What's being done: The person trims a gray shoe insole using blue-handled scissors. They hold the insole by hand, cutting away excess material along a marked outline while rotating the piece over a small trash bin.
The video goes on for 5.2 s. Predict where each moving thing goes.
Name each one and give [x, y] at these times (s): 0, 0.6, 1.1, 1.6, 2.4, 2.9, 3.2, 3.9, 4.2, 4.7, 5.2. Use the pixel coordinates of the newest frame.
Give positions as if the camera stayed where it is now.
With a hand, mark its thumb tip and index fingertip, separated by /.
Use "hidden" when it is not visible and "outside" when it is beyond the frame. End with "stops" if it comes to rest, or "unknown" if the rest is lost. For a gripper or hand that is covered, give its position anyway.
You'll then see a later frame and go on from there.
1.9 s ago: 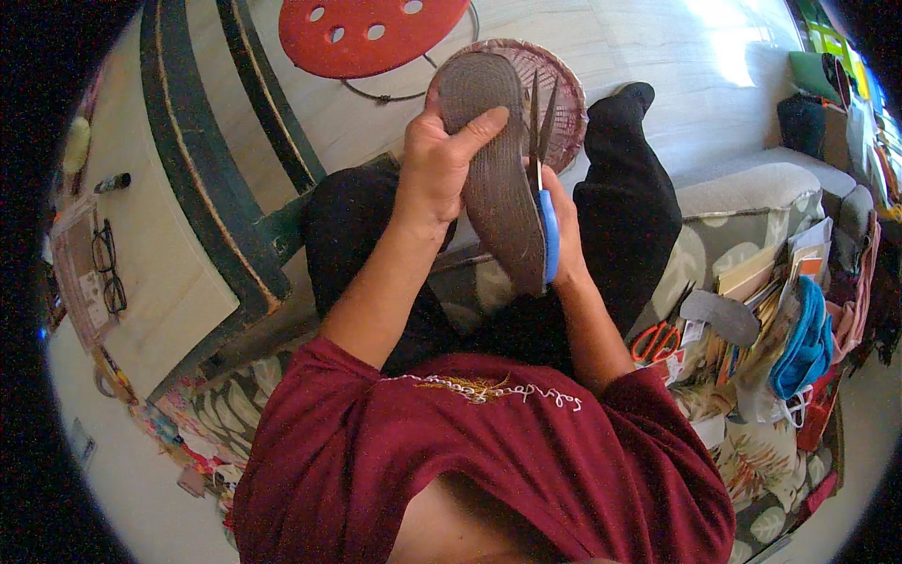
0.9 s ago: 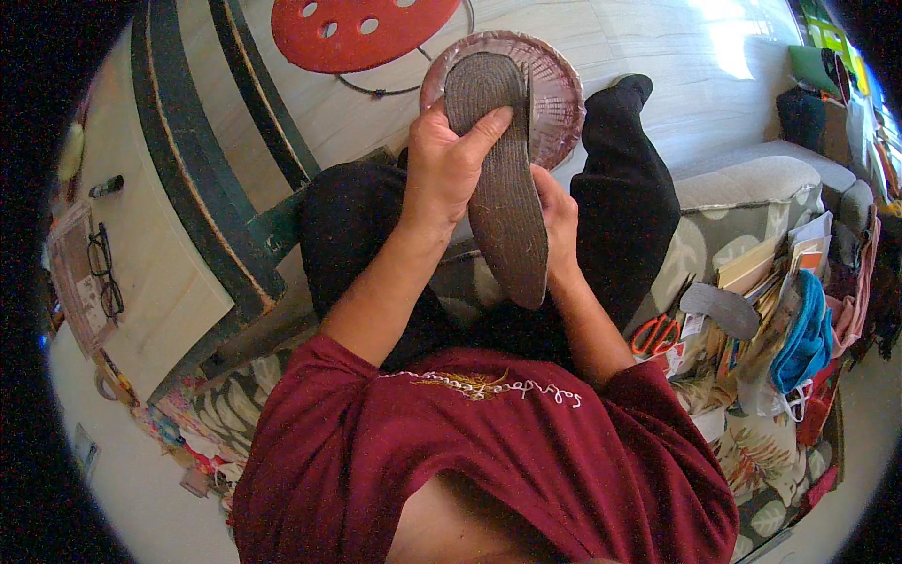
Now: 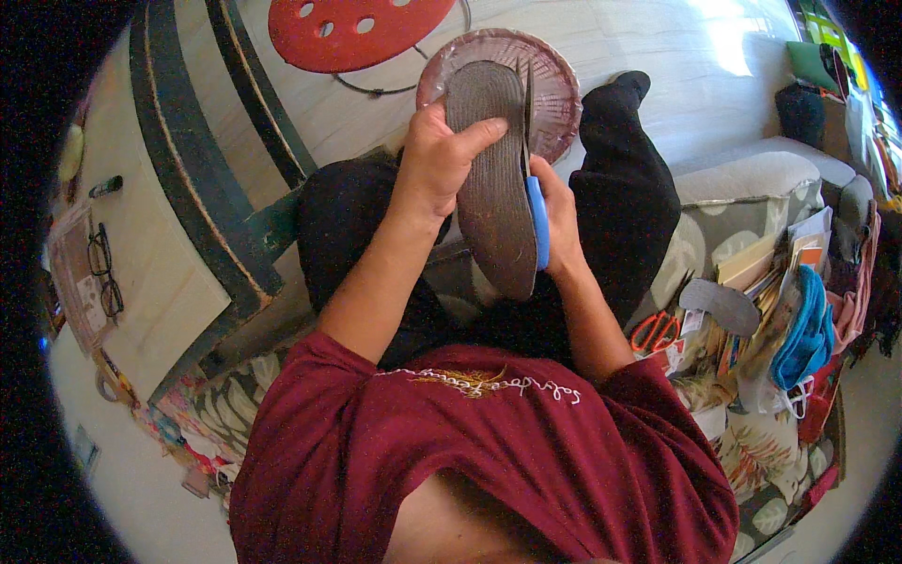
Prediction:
gray ribbed shoe insole: [496, 178] [493, 176] [489, 170] [487, 172] [485, 174] [485, 175] [486, 176] [492, 167] [503, 203] [568, 142] [409, 121]
blue-handled scissors: [531, 166] [528, 167] [525, 167] [524, 149] [520, 157] [520, 157] [518, 158] [563, 155] [593, 149] [656, 168] [624, 146]
left hand: [502, 121]/[503, 96] [501, 125]/[502, 96] [490, 101]/[467, 65] [486, 100]/[491, 85] [486, 100]/[492, 90] [485, 99]/[491, 85] [485, 103]/[491, 91] [513, 133]/[514, 114] [539, 185]/[539, 162] [507, 228]/[521, 208] [527, 114]/[521, 99]
right hand: [495, 194]/[503, 156] [496, 195]/[507, 159] [489, 199]/[505, 156] [514, 187]/[541, 141] [505, 194]/[531, 155] [505, 198]/[533, 157] [503, 197]/[528, 159] [529, 173]/[530, 149] [551, 170]/[558, 140] [625, 171]/[615, 129] [582, 149]/[576, 111]

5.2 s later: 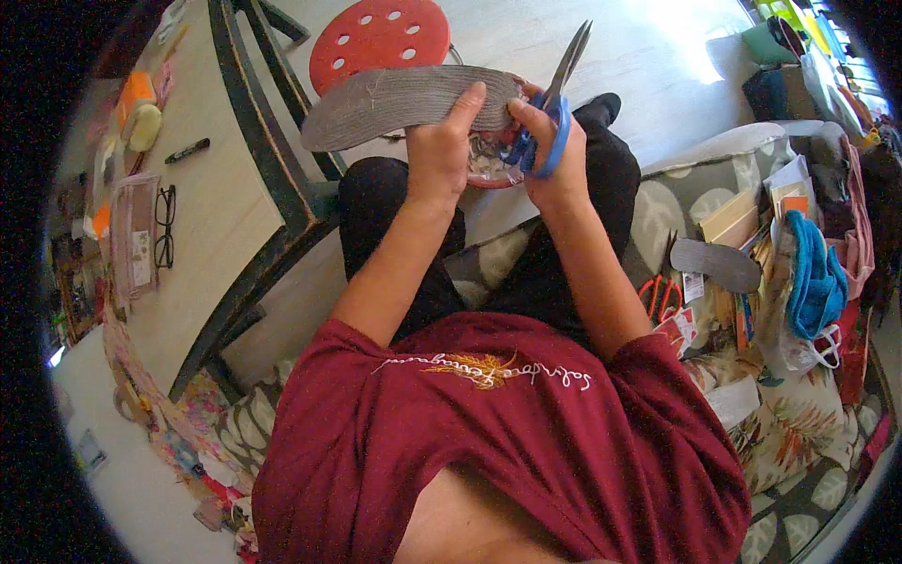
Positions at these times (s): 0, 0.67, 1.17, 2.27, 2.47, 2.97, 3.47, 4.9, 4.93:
blue-handled scissors: [551, 102] [504, 133] [488, 128] [486, 138] [487, 138] [491, 130] [489, 135] [485, 152] [485, 150]
left hand: [478, 84]/[477, 82] [434, 70]/[434, 68] [441, 72]/[443, 71] [441, 82]/[453, 83] [443, 88]/[456, 91] [445, 89]/[460, 94] [451, 94]/[456, 92] [435, 81]/[440, 81] [434, 81]/[440, 82]
right hand: [519, 104]/[519, 91] [483, 137]/[496, 128] [464, 142]/[499, 122] [465, 151]/[495, 137] [466, 152]/[497, 135] [467, 146]/[504, 128] [466, 150]/[499, 134] [466, 160]/[480, 153] [464, 160]/[480, 153]

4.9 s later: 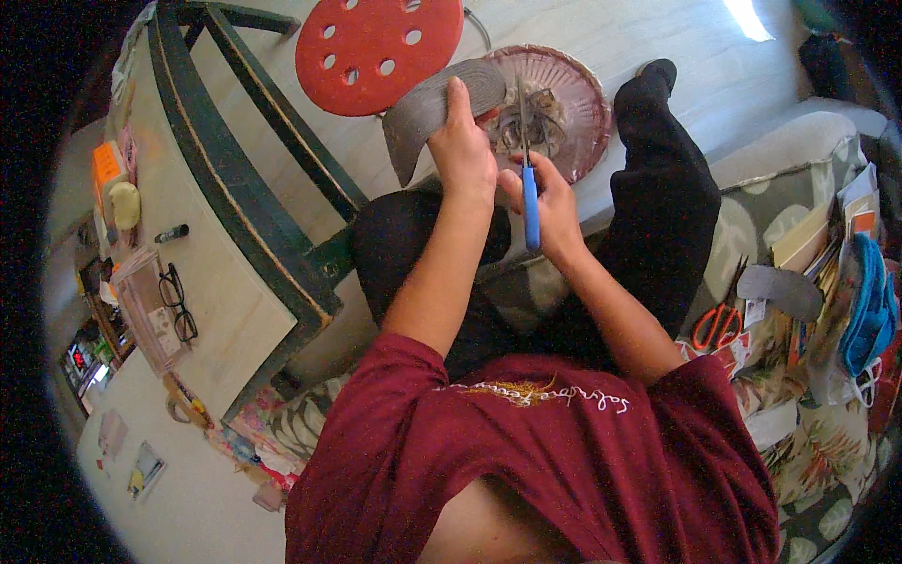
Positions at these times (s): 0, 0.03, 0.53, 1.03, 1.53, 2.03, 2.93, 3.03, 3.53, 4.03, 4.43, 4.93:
gray ribbed shoe insole: [434, 102] [434, 101] [460, 97] [530, 120] [503, 202] [497, 180] [505, 185] [505, 188] [508, 190] [508, 198] stops
blue-handled scissors: [527, 161] [528, 159] [562, 131] [588, 114] [589, 120] [585, 172] [599, 175] [599, 176] [596, 180] stops
left hand: [450, 82]/[458, 77] [450, 82]/[459, 77] [475, 81]/[489, 80] [523, 181]/[523, 180] [502, 167]/[501, 143] [487, 152]/[498, 134] [500, 157]/[514, 141] [499, 158]/[515, 143] [510, 163]/[519, 148] [514, 173]/[522, 158] stops
right hand: [504, 176]/[521, 160] [503, 177]/[521, 160] [522, 143]/[540, 129] [548, 132]/[560, 113] [554, 131]/[553, 125] [594, 213]/[599, 151] [607, 214]/[610, 156] [607, 215]/[611, 159] [604, 217]/[607, 165] [606, 219]/[604, 164] [603, 225]/[607, 171] [601, 222]/[601, 164]

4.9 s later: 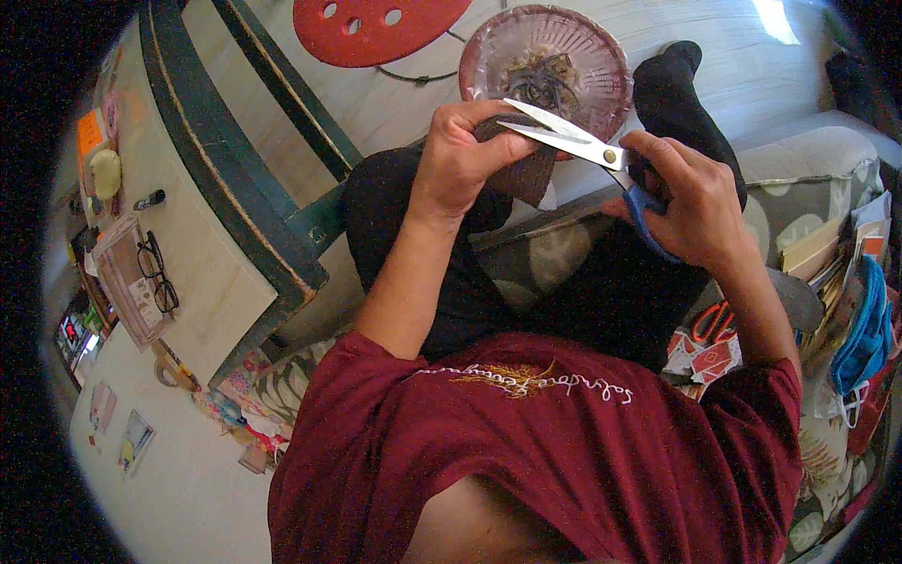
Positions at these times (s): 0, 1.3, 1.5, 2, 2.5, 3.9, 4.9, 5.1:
gray ribbed shoe insole: [523, 168] [515, 146] [516, 140] [513, 129] [452, 185] [519, 216] [524, 218] [522, 207]
blue-handled scissors: [615, 159] [630, 144] [608, 143] [584, 123] [587, 179] [590, 300] [560, 190] [568, 222]
left hand: [529, 141]/[541, 126] [498, 103]/[528, 99] [492, 95]/[521, 84] [488, 98]/[512, 80] [407, 146]/[431, 101] [508, 172]/[505, 148] [525, 175]/[530, 154] [521, 152]/[526, 140]
right hand: [622, 203]/[629, 141] [614, 159]/[602, 160] [588, 158]/[578, 158] [552, 161]/[555, 120] [562, 197]/[583, 148] [535, 255]/[539, 203] [535, 247]/[542, 201] [535, 244]/[541, 204]

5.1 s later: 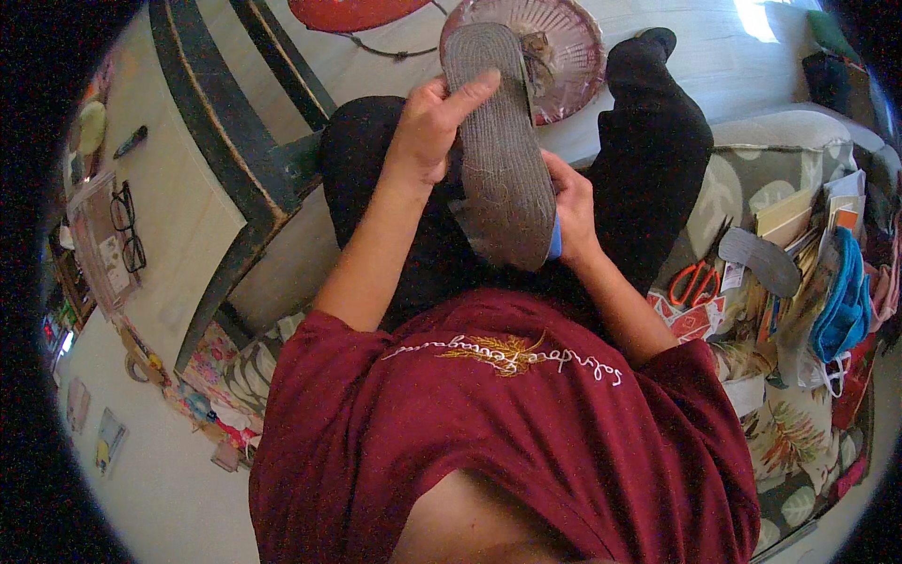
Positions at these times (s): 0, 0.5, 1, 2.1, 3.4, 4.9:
gray ribbed shoe insole: [499, 147] [506, 154] [506, 150] [503, 152] [498, 122] [465, 185]
blue-handled scissors: [544, 169] [535, 114] [536, 111] [540, 138] [564, 113] [588, 179]
left hand: [501, 92]/[504, 86] [513, 100]/[516, 91] [512, 98]/[515, 93] [514, 105]/[520, 94] [454, 51]/[526, 47] [458, 119]/[461, 94]
right hand: [511, 189]/[517, 152] [512, 177]/[516, 145] [516, 179]/[523, 148] [514, 167]/[534, 136] [524, 137]/[519, 107] [552, 210]/[582, 147]

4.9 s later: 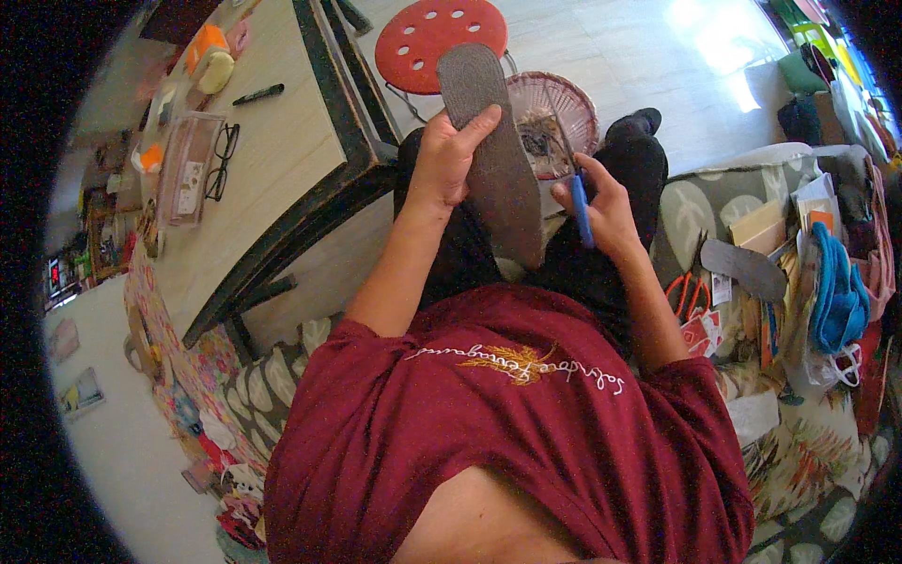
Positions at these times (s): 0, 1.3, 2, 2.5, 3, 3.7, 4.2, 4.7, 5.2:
gray ribbed shoe insole: [496, 155] [504, 155] [510, 161] [512, 161] [508, 158] [502, 137] [503, 139] [489, 119] [490, 109]
blue-handled scissors: [575, 175] [556, 171] [555, 163] [555, 164] [558, 145] [554, 142] [553, 142] [533, 140] [544, 153]
left hand: [496, 111]/[498, 104] [504, 114]/[510, 120] [513, 125]/[513, 122] [514, 122]/[518, 122] [494, 111]/[502, 115] [505, 101]/[506, 95] [475, 91]/[510, 93] [461, 92]/[489, 86] [461, 87]/[485, 81]
right hand: [551, 190]/[571, 159] [544, 204]/[571, 160] [546, 196]/[573, 149] [540, 195]/[568, 155] [545, 145]/[537, 155] [530, 153]/[530, 153] [533, 154]/[545, 143] [541, 164]/[549, 132] [556, 146]/[518, 132]

